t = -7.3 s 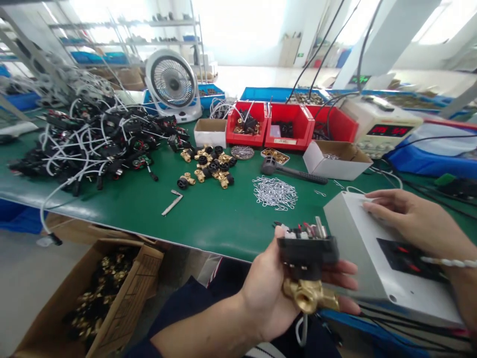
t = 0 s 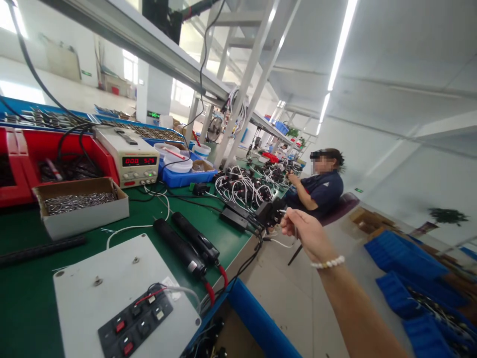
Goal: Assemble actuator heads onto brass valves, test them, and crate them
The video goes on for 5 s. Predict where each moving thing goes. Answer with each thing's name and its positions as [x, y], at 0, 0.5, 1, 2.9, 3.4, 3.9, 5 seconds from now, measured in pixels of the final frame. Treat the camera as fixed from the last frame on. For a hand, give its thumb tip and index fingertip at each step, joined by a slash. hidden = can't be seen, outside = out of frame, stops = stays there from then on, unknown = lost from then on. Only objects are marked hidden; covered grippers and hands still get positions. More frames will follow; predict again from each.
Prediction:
black actuator head with white cable: [271, 212] outside hidden hidden hidden hidden hidden
white test lead with black connector: [186, 292] hidden hidden hidden hidden hidden [225, 306]
right hand: [285, 204]/[282, 221] outside unknown

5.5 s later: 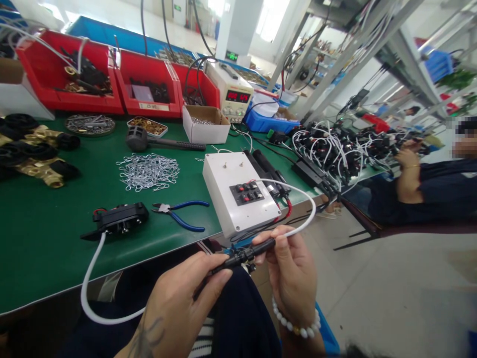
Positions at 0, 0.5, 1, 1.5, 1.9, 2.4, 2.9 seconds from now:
black actuator head with white cable: [120, 221] [120, 221] [120, 221] [120, 221] [120, 221] [120, 221] [167, 221]
white test box with switches: [239, 193] [239, 193] [239, 193] [240, 192] [253, 189] [257, 185] [257, 185]
white test lead with black connector: [309, 215] [307, 214] [296, 220] [264, 226] stops
left hand: [226, 267]/[230, 263] [228, 268]/[231, 263] [218, 275]/[225, 271] [232, 230]/[233, 203] [247, 222]/[249, 196] [209, 222]/[193, 193] [178, 226]/[167, 205]
right hand: [279, 233]/[272, 237] [274, 235]/[268, 239] [256, 258]/[252, 260] [270, 183]/[282, 168] [277, 187]/[283, 173] [257, 144]/[254, 145] [244, 142]/[246, 157]

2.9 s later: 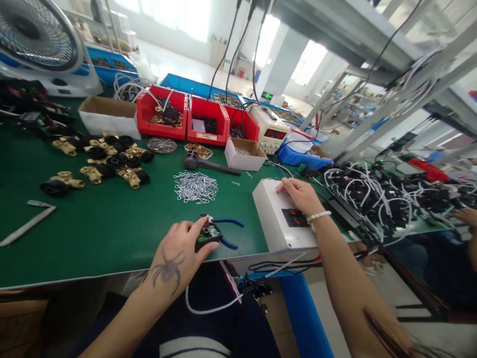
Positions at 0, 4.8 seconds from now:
black actuator head with white cable: [208, 234] [200, 225]
left hand: [213, 240]/[206, 219] [155, 169]/[151, 165]
right hand: [282, 177]/[280, 188] [247, 249]/[234, 236]

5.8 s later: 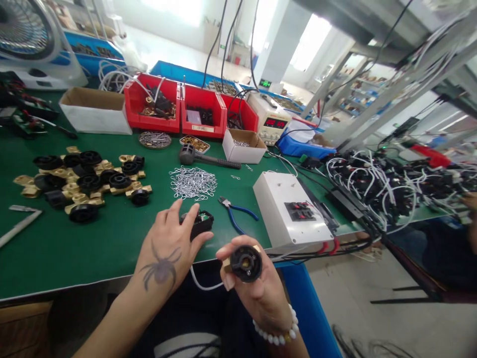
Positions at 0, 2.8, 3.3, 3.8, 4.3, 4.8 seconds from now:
brass valve with black round collar: [244, 264] [216, 260] [217, 263] [212, 269] [219, 265] [214, 271]
L-shaped metal wrench: [19, 227] hidden hidden [274, 280] hidden hidden
left hand: [207, 228]/[196, 205] [224, 268]/[222, 244] [221, 272]/[220, 246] [221, 276]/[225, 251] [233, 274]/[230, 247] [229, 282]/[230, 258]
right hand: [257, 294]/[236, 242] [233, 275]/[208, 253] [265, 287]/[254, 260] [244, 284]/[226, 267] [234, 266]/[224, 264] [228, 268]/[219, 265]

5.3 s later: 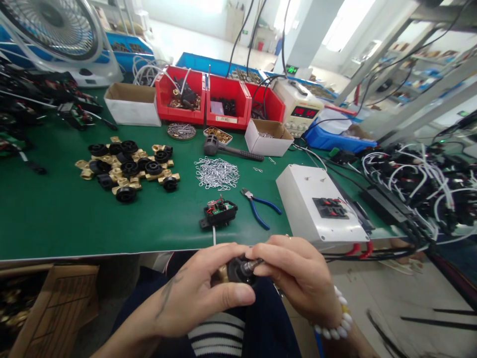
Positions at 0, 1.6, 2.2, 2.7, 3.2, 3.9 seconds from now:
brass valve with black round collar: [239, 271] hidden hidden [250, 259] [218, 243] [200, 209]
L-shaped metal wrench: [253, 265] hidden hidden [304, 246] [278, 185] [268, 187]
right hand: [257, 263]/[246, 257] [231, 258]/[224, 258] unknown

